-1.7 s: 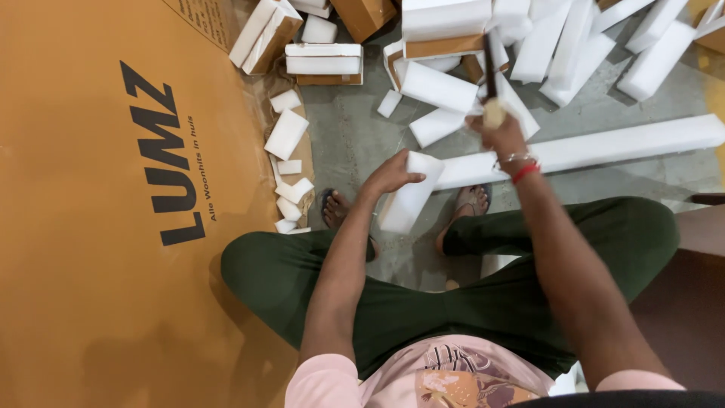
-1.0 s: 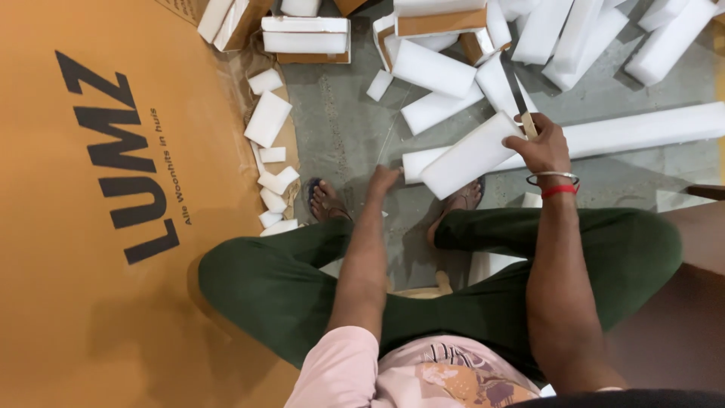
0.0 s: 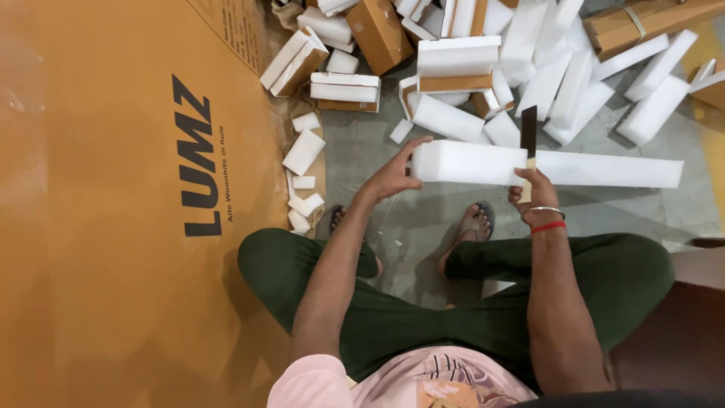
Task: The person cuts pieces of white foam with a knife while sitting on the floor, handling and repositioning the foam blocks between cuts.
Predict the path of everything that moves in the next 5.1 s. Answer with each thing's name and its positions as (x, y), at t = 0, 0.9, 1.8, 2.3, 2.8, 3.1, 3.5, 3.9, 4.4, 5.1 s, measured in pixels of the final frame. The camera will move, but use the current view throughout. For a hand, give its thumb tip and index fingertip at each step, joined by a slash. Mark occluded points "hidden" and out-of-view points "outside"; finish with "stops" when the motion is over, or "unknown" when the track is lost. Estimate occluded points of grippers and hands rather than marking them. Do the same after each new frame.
knife with pale handle: (529, 150) (507, 145) (515, 146) (511, 148) (510, 149) (528, 160) (517, 186) (530, 184) (510, 172) (503, 177)
short white foam block: (473, 164) (456, 167) (453, 163) (451, 164) (452, 165) (453, 163) (458, 167) (460, 173) (422, 213) (418, 211)
long white foam strip: (553, 169) (544, 162) (547, 160) (543, 160) (541, 161) (547, 158) (553, 156) (562, 150) (540, 105) (535, 108)
left hand: (423, 184)/(430, 139) (433, 169)/(420, 144) (430, 164)/(416, 143) (430, 164)/(415, 144) (429, 165)/(415, 143) (431, 165)/(419, 144) (436, 170)/(423, 147) (435, 181)/(421, 154) (455, 202)/(436, 162) (446, 209)/(431, 167)
right hand: (517, 170)/(520, 166) (496, 171)/(499, 168) (497, 165)/(501, 159) (494, 165)/(498, 162) (493, 166)/(497, 164) (494, 167)/(502, 172) (505, 167)/(494, 173) (507, 171)/(508, 177) (466, 188)/(493, 179) (455, 191)/(473, 181)

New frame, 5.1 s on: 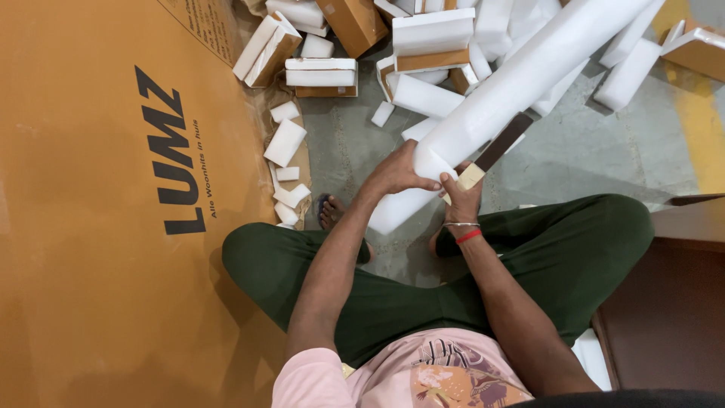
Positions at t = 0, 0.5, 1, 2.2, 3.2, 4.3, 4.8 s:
knife with pale handle: (491, 155) (430, 168) (421, 176) (412, 173) (421, 202) (454, 152) (456, 152)
short white foam block: (408, 195) (378, 191) (376, 195) (374, 197) (374, 196) (391, 191) (402, 196)
long white foam strip: (519, 82) (505, 142) (491, 148) (481, 155) (518, 148) (526, 153) (526, 153)
left hand: (435, 191)/(419, 150) (407, 197)/(403, 161) (404, 202)/(400, 167) (401, 205)/(399, 172) (403, 207)/(398, 170) (414, 181)/(392, 148) (422, 180)/(416, 159)
right hand: (444, 173)/(461, 161) (435, 198)/(441, 188) (428, 208)/(436, 203) (424, 205)/(430, 202) (425, 218)/(431, 212) (445, 183)/(448, 178) (434, 180)/(439, 181)

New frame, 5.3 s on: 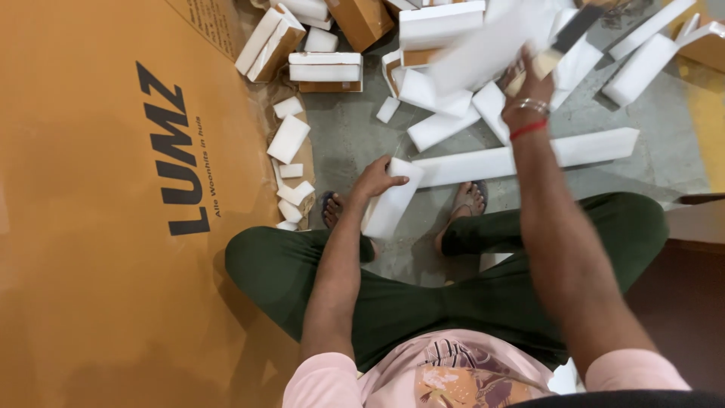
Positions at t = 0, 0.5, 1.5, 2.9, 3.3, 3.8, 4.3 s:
knife with pale handle: (561, 43) (442, 139) (532, 146) (486, 130) (493, 126) stops
short white foam block: (391, 198) (412, 205) (498, 178) (451, 164) stops
long white foam strip: (524, 158) (524, 158) (537, 158) (493, 154) stops
short white foam block: (487, 48) (565, 52) stops
left hand: (408, 180)/(391, 158) (429, 192)/(424, 173) (424, 187)/(419, 161) (412, 174)/(415, 145) (423, 177)/(414, 144) stops
right hand: (526, 47)/(531, 54) (437, 183)/(441, 165) (523, 171)/(531, 144) (494, 159)/(490, 152) (489, 156)/(491, 149) stops

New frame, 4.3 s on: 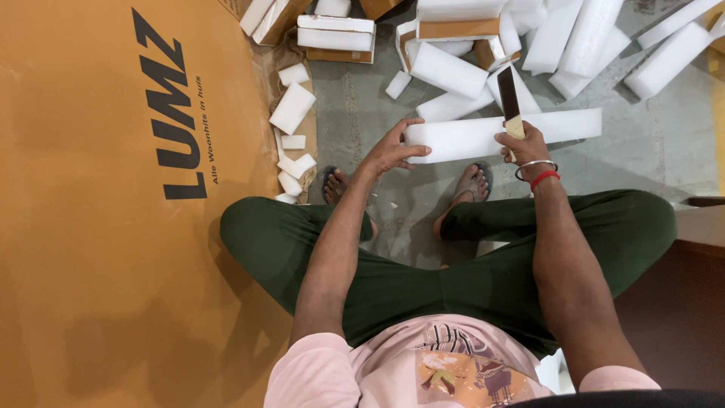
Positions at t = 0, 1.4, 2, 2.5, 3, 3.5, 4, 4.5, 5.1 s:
knife with pale handle: (510, 105) (514, 98) (516, 163) (490, 162) (523, 128) (482, 146) (458, 153) (425, 154) (425, 155)
short white foam block: (455, 141) (453, 139) (459, 139) (464, 139) (443, 162) (418, 178) (376, 167) stops
long white foam strip: (505, 131) (504, 130) (514, 125) (520, 124) (551, 62) (520, 55) (481, 119) (475, 125) (475, 126)
left hand: (429, 152)/(421, 120) (428, 147)/(419, 122) (435, 148)/(426, 122) (437, 151)/(431, 122) (445, 166)/(427, 120) (447, 176)/(433, 121) (409, 178)/(404, 133) stops
right hand: (496, 135)/(502, 126) (494, 132)/(504, 119) (506, 131)/(498, 149) (515, 131)/(496, 135) (487, 135)/(514, 126) (456, 151)/(480, 130) (447, 184)/(453, 175) (431, 190)/(436, 181) (431, 194)/(438, 185)

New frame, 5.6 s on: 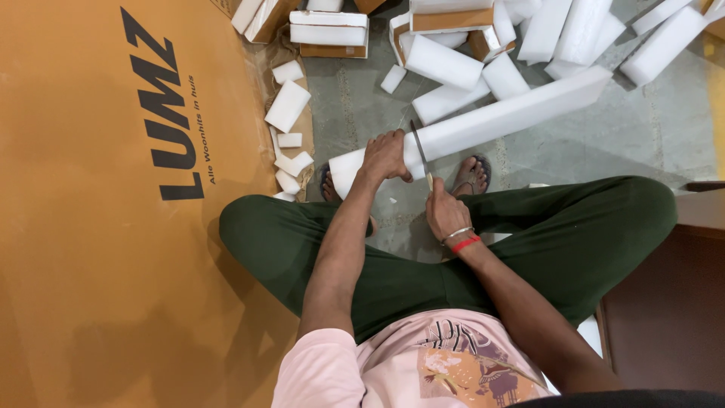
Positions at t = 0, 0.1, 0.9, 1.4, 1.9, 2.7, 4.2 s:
knife with pale handle: (421, 154) (422, 155) (416, 147) (417, 164) (423, 190) (419, 195) (538, 61)
short white foam block: (375, 167) (375, 167) (378, 180) (377, 180) (374, 180) (377, 182) (382, 178)
long white foam strip: (476, 125) (476, 126) (466, 144) (493, 143) (485, 146) stops
left hand: (408, 185)/(401, 140) (408, 184)/(401, 140) (407, 189)/(406, 150) (406, 190)/(406, 154) (402, 192)/(401, 153) (406, 194)/(403, 153) (399, 165)/(384, 145)
right hand: (429, 195)/(437, 188) (429, 194)/(437, 189) (424, 184)/(432, 177) (427, 195)/(433, 189) (425, 206)/(433, 200) (422, 205)/(427, 201) (512, 80)/(517, 88)

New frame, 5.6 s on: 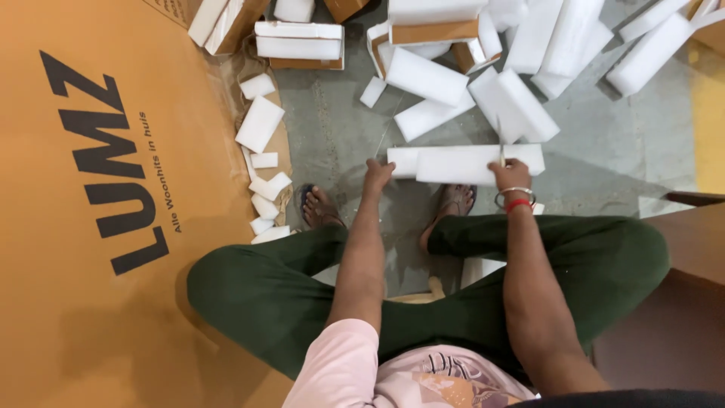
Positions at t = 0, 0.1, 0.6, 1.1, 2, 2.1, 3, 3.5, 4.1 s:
knife with pale handle: (502, 145) (500, 149) (499, 132) (492, 128) (510, 110) (510, 111) (503, 110) (514, 106) (526, 129)
short white foam block: (459, 165) (456, 171) (453, 148) (441, 152) (447, 157) (447, 157) (441, 157) (440, 152) (439, 147)
long white foam strip: (464, 155) (466, 156) (433, 164) (453, 142) (469, 134) (469, 134) (467, 137) (471, 134) (474, 129)
left hand: (395, 166)/(372, 162) (396, 165)/(374, 165) (385, 154)/(371, 143) (397, 193)/(394, 127) (422, 202)/(410, 130) (422, 202)/(410, 129) (417, 180)/(406, 131) (413, 168)/(401, 131) (414, 167)/(401, 130)
right hand: (490, 162)/(503, 161) (488, 167)/(501, 168) (493, 154)/(491, 155) (485, 151)/(488, 147) (491, 148)/(492, 135) (491, 148)/(491, 136) (487, 147)/(490, 140) (490, 142)/(497, 131) (489, 139)/(501, 131)

